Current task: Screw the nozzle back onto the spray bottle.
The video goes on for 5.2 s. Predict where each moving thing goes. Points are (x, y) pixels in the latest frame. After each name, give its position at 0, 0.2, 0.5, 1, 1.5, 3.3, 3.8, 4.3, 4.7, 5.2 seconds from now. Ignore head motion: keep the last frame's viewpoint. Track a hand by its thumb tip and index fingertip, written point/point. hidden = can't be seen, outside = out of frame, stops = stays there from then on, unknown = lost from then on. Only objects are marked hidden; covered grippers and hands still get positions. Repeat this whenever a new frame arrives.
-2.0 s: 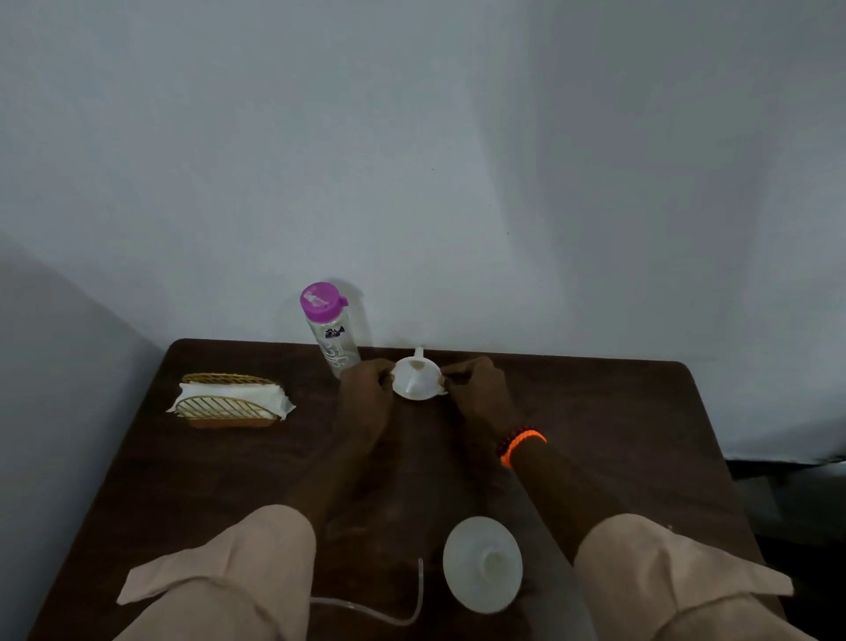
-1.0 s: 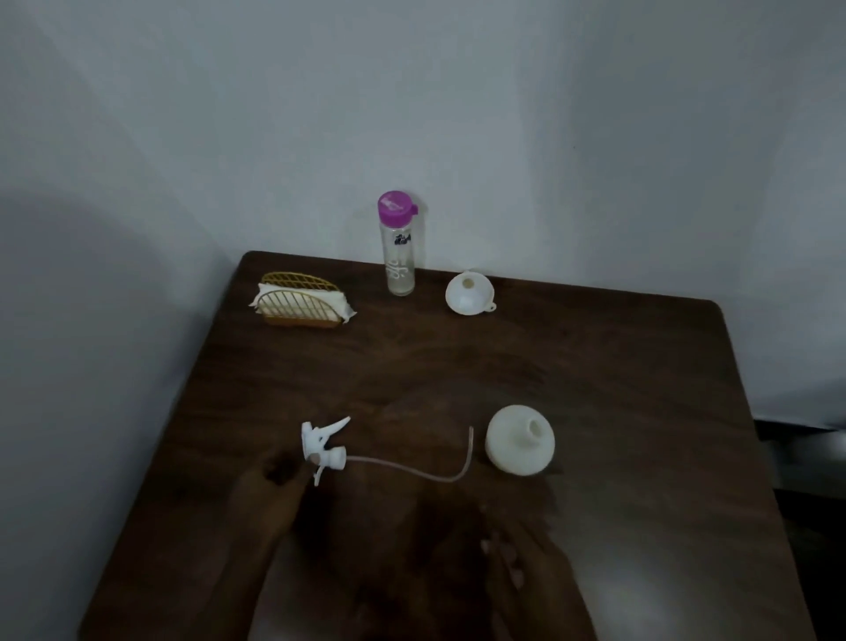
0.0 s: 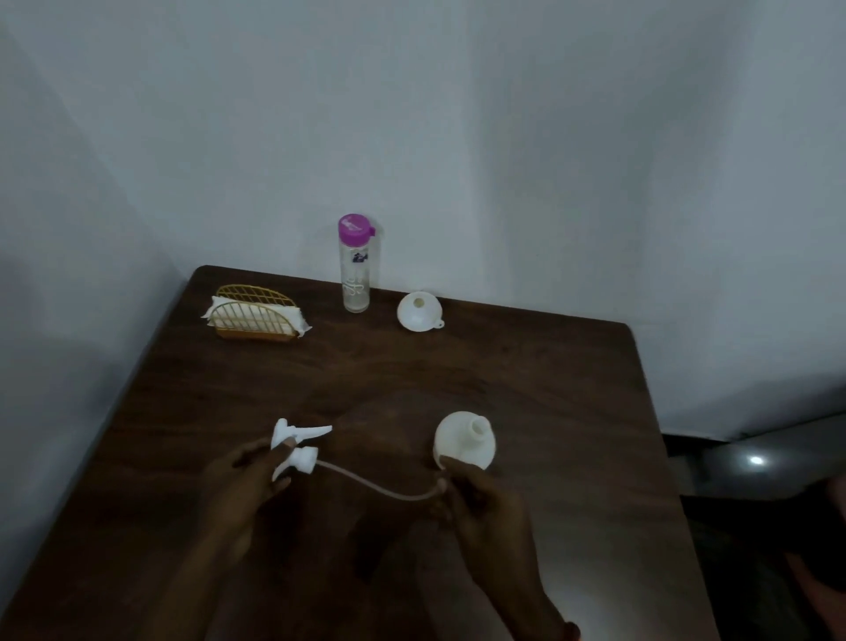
white trigger spray nozzle with tube: (293, 447) (307, 438) (302, 421) (301, 406) (352, 333) (483, 404) (484, 407) (482, 399) (478, 404) (475, 406)
translucent spray bottle: (465, 440) (465, 440) (465, 440) (465, 440) (465, 440) (474, 447) (475, 448) stops
left hand: (294, 446)/(288, 439) (309, 434)/(310, 431) (308, 414)/(308, 413) (312, 401)/(309, 400) (383, 323)/(376, 323) (487, 436)/(470, 383) (499, 433)/(468, 379) (482, 443)/(465, 395) (502, 435)/(444, 381) (493, 430)/(441, 383)
right hand: (443, 485)/(437, 459) (473, 481)/(472, 456) (479, 473)/(476, 451) (482, 459)/(473, 439) (479, 448)/(476, 429) (474, 441)/(484, 431) (482, 448)/(482, 429) (486, 419)/(490, 410) (485, 425)/(483, 409) (486, 425)/(481, 406)

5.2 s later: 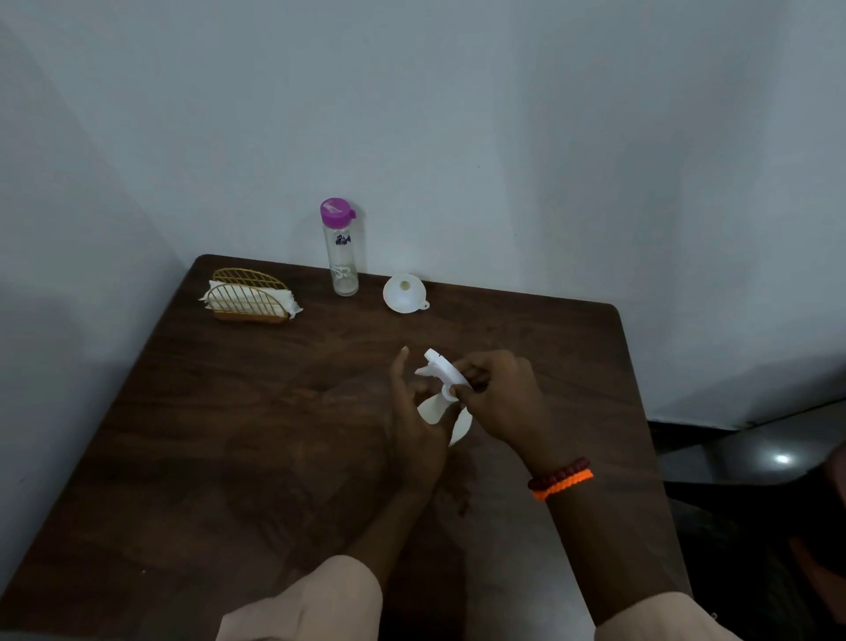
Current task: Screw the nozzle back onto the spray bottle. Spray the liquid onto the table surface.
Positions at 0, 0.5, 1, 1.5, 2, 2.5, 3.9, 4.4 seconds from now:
white trigger spray nozzle with tube: (444, 373) (445, 373) (444, 371) (441, 371) (441, 371) (448, 408) (491, 518) (505, 555)
translucent spray bottle: (446, 416) (446, 412) (448, 411) (447, 415) (444, 416) (450, 464) (544, 615) outside
left hand: (459, 393)/(409, 348) (473, 390)/(425, 347) (460, 392)/(410, 352) (458, 396)/(411, 353) (456, 402)/(418, 352) (458, 433)/(424, 394) (391, 573)/(377, 585) (393, 578)/(384, 597)
right hand: (452, 388)/(448, 371) (450, 392)/(446, 374) (449, 390)/(446, 372) (447, 391)/(444, 376) (446, 390)/(446, 377) (469, 479)/(477, 409) (466, 517)/(490, 543) (469, 555)/(484, 549)

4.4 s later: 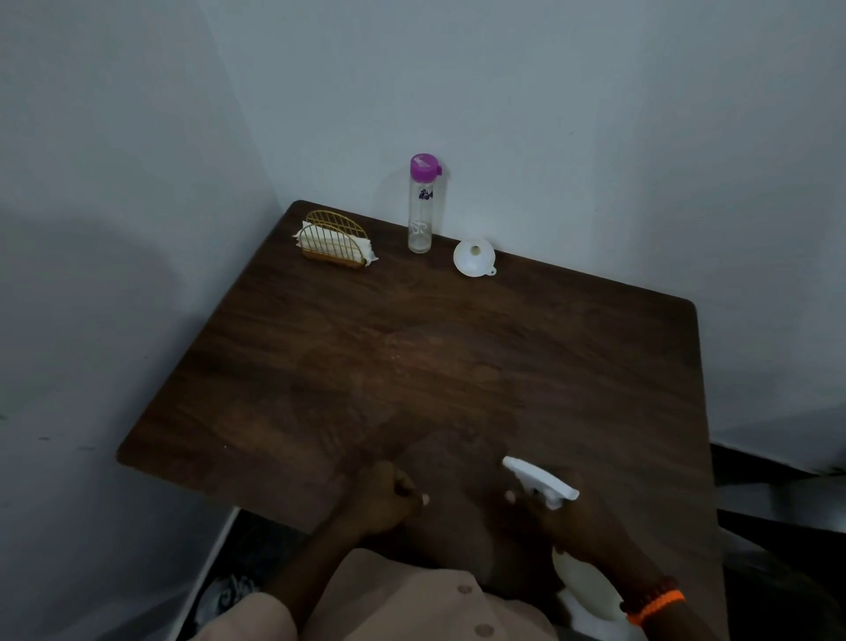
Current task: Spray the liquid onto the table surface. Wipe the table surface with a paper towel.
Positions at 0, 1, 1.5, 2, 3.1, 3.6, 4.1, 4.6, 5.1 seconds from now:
white trigger spray nozzle with tube: (539, 480) (546, 474) (603, 344) (585, 222) (568, 220) stops
translucent spray bottle: (588, 582) (561, 555) (573, 443) (558, 298) (545, 262) stops
white paper towel: hidden hidden hidden hidden hidden hidden (336, 237) (335, 238) (326, 216)
left hand: (427, 498)/(416, 512) (451, 525)/(459, 484) unknown
right hand: (502, 488)/(517, 487) (498, 503)/(500, 494) (545, 391)/(531, 373) (552, 277)/(560, 235) (543, 265)/(586, 230) (409, 305)/(419, 297) (371, 240)/(373, 237) (367, 238)/(370, 238) (364, 210)/(359, 210)

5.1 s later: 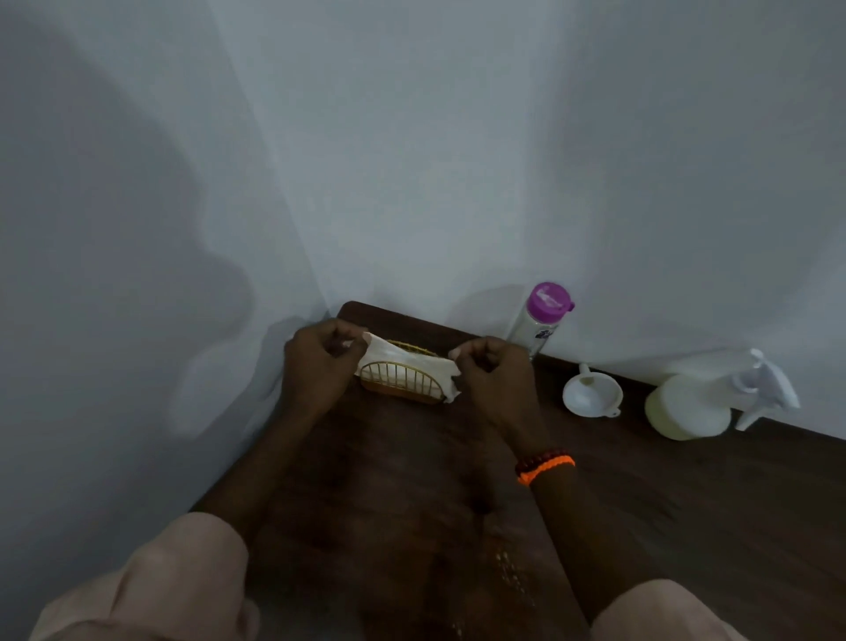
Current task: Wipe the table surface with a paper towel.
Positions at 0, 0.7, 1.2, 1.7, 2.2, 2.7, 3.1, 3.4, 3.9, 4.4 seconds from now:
white paper towel: (408, 362) (476, 483) outside outside outside outside outside outside outside outside
left hand: (362, 336)/(363, 332) (437, 419)/(443, 416) outside/(517, 598) outside outside outside outside outside outside outside/(381, 631)
right hand: (461, 354)/(455, 354) (509, 506)/(514, 448) outside/(615, 638) outside outside outside outside outside outside outside

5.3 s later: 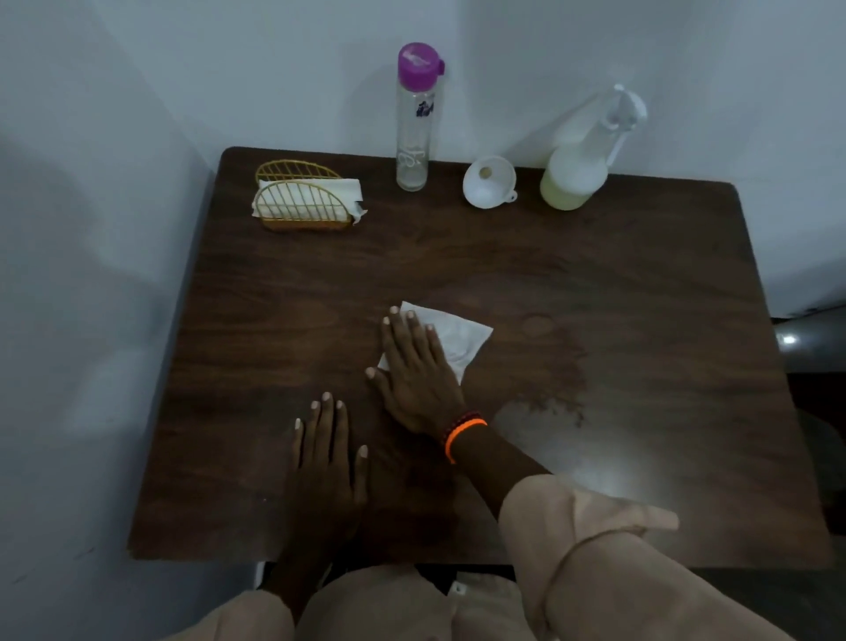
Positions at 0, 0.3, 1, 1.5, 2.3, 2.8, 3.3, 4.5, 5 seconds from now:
white paper towel: (443, 344) (431, 341) (517, 340) (392, 386) (419, 435) (571, 436) (425, 490) (511, 532) (503, 548)
left hand: (357, 449)/(335, 409) (360, 447)/(338, 407) (362, 447)/(338, 406) (360, 449)/(338, 408) (351, 448)/(337, 409) (351, 448)/(341, 410) (352, 453)/(339, 411) (494, 564)/(479, 522) (485, 576)/(476, 561)
right hand: (375, 368)/(390, 323) (418, 360)/(433, 319) (524, 360)/(526, 328) (386, 415)/(367, 383) (413, 473)/(397, 440) (581, 473)/(560, 422) (438, 535)/(408, 509) (523, 558)/(509, 508) (532, 596)/(526, 555)

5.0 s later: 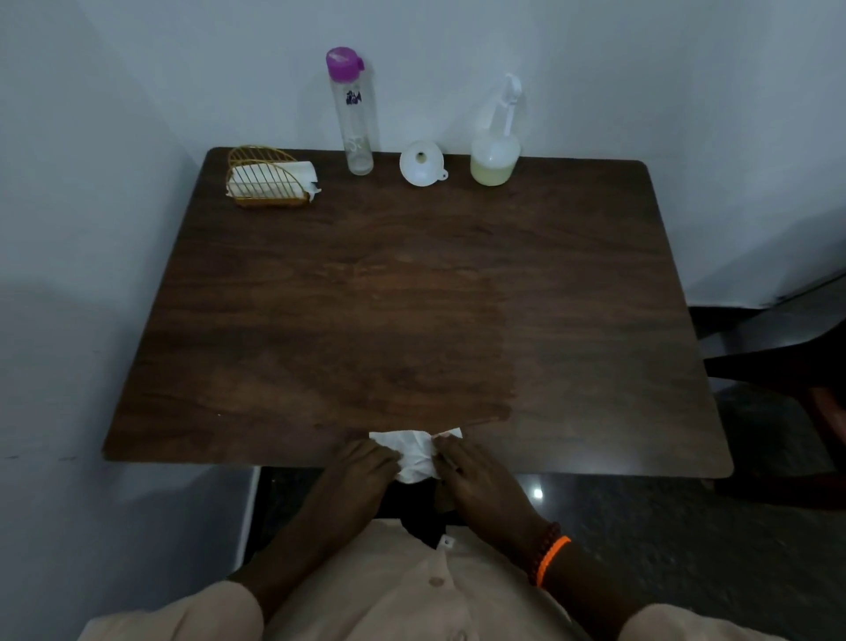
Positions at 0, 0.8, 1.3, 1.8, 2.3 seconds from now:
white paper towel: (415, 453) (446, 418) (609, 360) (719, 282) (677, 265)
left hand: (392, 469)/(394, 468) (421, 390)/(425, 388) (600, 347)/(593, 346) (695, 275)/(698, 266) (669, 253)/(654, 248)
right hand: (440, 495)/(436, 460) (478, 422)/(475, 417) (652, 371)/(646, 368) (738, 295)/(750, 287) (690, 270)/(693, 272)

